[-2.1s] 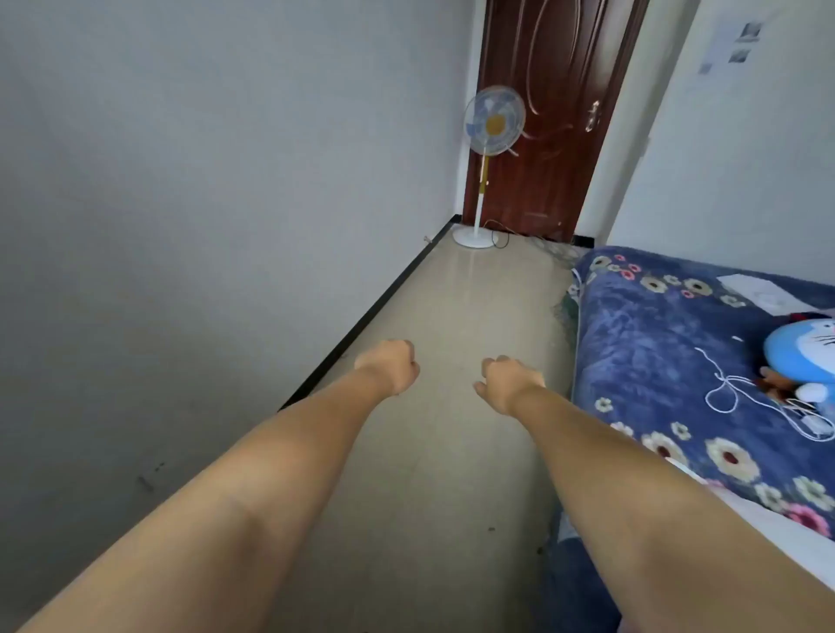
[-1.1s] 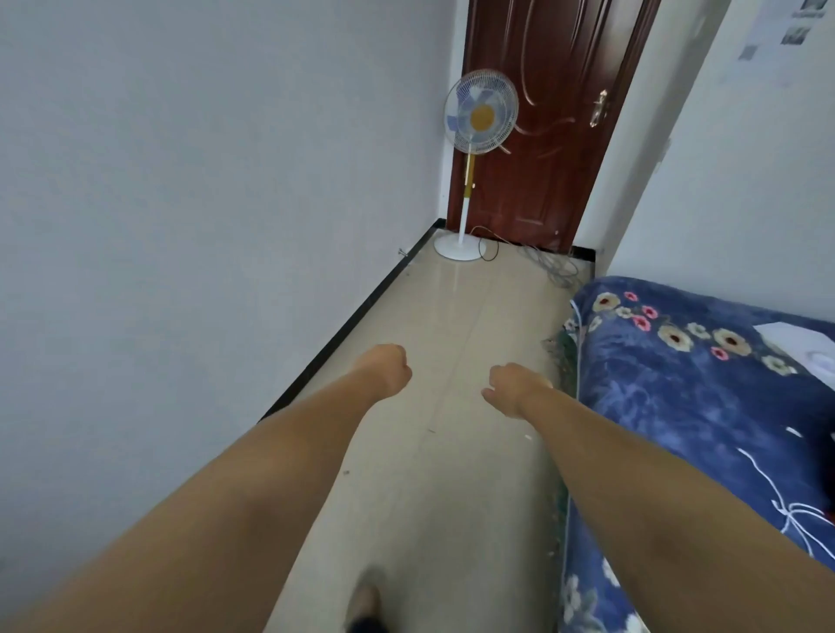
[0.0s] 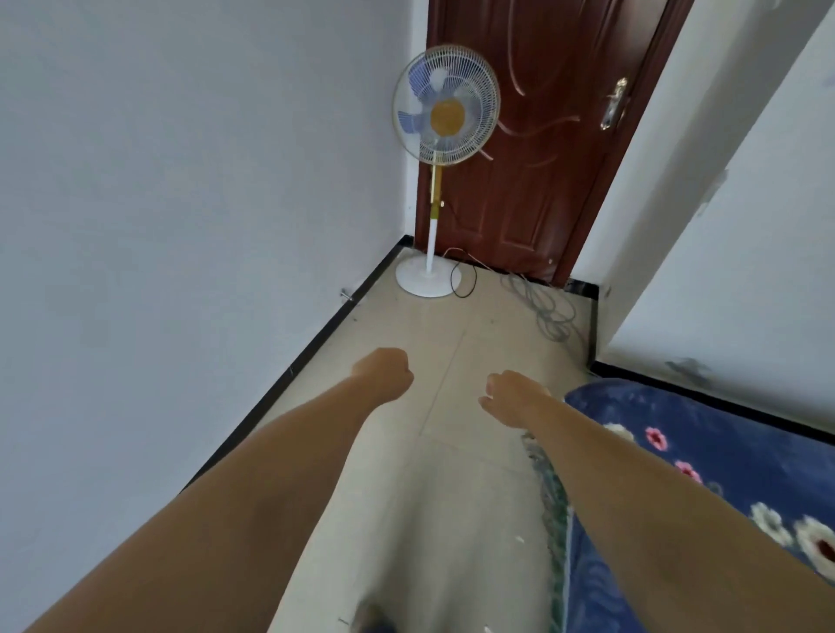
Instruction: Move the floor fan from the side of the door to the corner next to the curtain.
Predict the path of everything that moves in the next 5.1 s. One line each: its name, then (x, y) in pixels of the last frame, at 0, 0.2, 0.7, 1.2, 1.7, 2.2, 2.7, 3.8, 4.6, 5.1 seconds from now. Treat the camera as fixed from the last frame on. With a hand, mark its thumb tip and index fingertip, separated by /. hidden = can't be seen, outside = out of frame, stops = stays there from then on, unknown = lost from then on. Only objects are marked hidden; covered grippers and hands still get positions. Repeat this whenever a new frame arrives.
white and gold pedestal fan: (436, 198) (436, 198) (436, 198) (436, 198) (436, 198) (436, 198) (436, 198) (437, 225) (437, 217) (435, 165)
left hand: (401, 370)/(401, 372) (407, 318)/(406, 321) (427, 226)/(426, 233) (438, 193)/(436, 201) (421, 178)/(420, 184) (425, 196)/(424, 202) (416, 248)/(415, 252) (406, 266)/(396, 275) (403, 258)/(391, 270) (397, 220)/(389, 234)
right hand: (482, 395)/(492, 389) (478, 336)/(486, 333) (479, 243)/(485, 246) (481, 204)/(487, 209) (462, 189)/(466, 195) (456, 203)/(461, 209) (441, 254)/(445, 259) (453, 270)/(462, 281) (451, 262)/(458, 272) (453, 221)/(463, 232)

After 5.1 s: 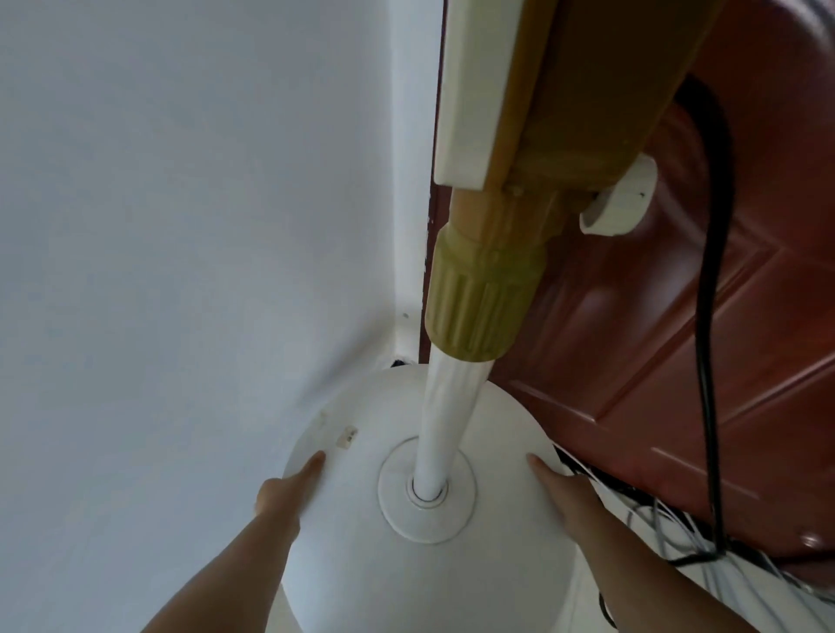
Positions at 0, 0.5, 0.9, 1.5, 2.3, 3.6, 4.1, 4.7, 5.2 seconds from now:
white and gold pedestal fan: (475, 320) (428, 1) hidden hidden hidden hidden hidden hidden hidden
left hand: (322, 451)/(295, 487) (194, 465)/(154, 545) outside unknown
right hand: (525, 456)/(552, 476) (550, 373)/(589, 389) (443, 408)/(480, 426) unknown

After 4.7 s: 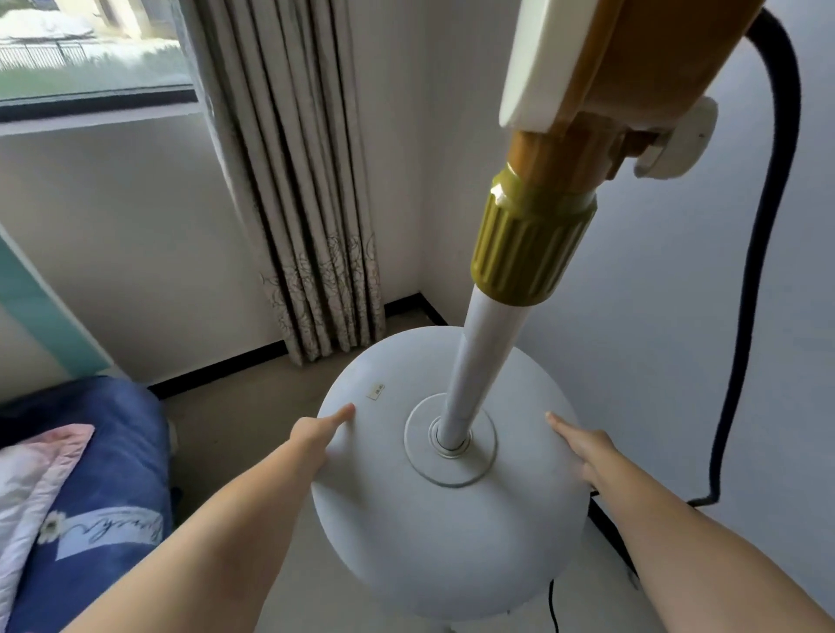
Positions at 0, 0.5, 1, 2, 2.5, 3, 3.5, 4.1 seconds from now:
white and gold pedestal fan: (526, 261) (487, 214) (460, 205) (452, 288) (455, 304) (450, 311) (447, 300) (453, 297)
left hand: (357, 401)/(323, 428) (350, 319)/(324, 343) (341, 275)/(322, 295) (377, 314)/(365, 324) (386, 331)/(376, 336) (384, 342)/(370, 345) stops
right hand: (539, 413)/(562, 432) (495, 333)/(513, 355) (456, 310)/(469, 332) (443, 342)/(453, 357) (448, 351)/(456, 362) (445, 356)/(451, 371) (443, 353)/(454, 367) (442, 356)/(460, 369)

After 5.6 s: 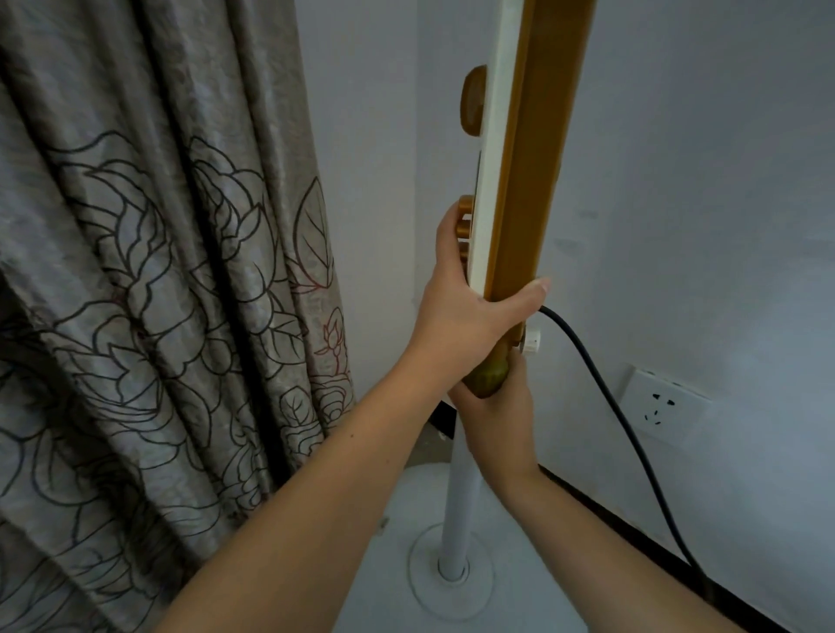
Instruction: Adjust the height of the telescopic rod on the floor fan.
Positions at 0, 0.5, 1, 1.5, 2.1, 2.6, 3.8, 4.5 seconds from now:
right hand: (438, 369)/(468, 341) (438, 365)/(469, 339) (437, 369)/(471, 340) (435, 368)/(469, 341) (437, 377)/(452, 355) (438, 378)/(452, 358) (442, 382)/(446, 360) (438, 368)/(466, 342)

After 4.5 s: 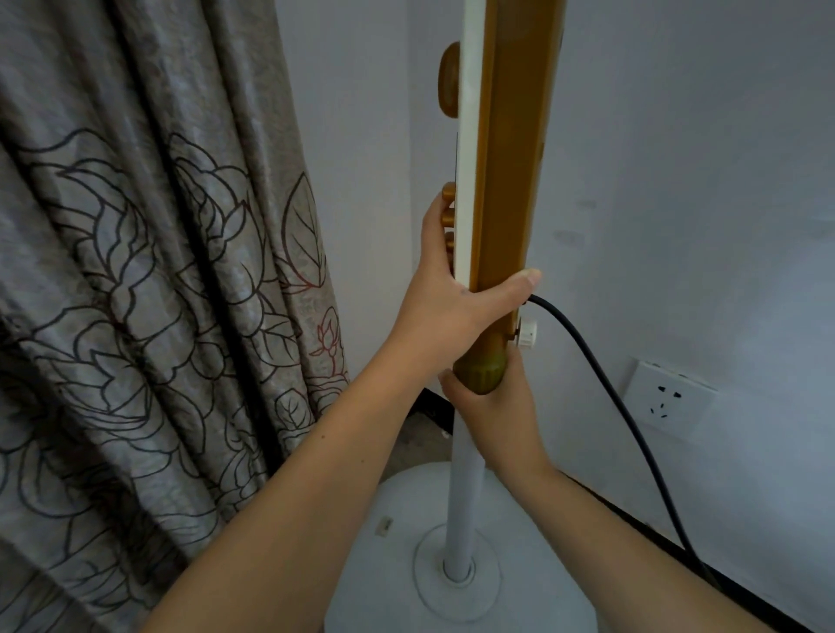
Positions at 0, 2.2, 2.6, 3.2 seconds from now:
white and gold pedestal fan: (481, 371) (492, 308) (480, 329) (502, 310)
left hand: (531, 265)/(452, 181) (531, 12)/(509, 19) unknown
right hand: (436, 366)/(464, 339) (446, 387)/(456, 387) (443, 384)/(467, 378) (471, 388)/(455, 355)

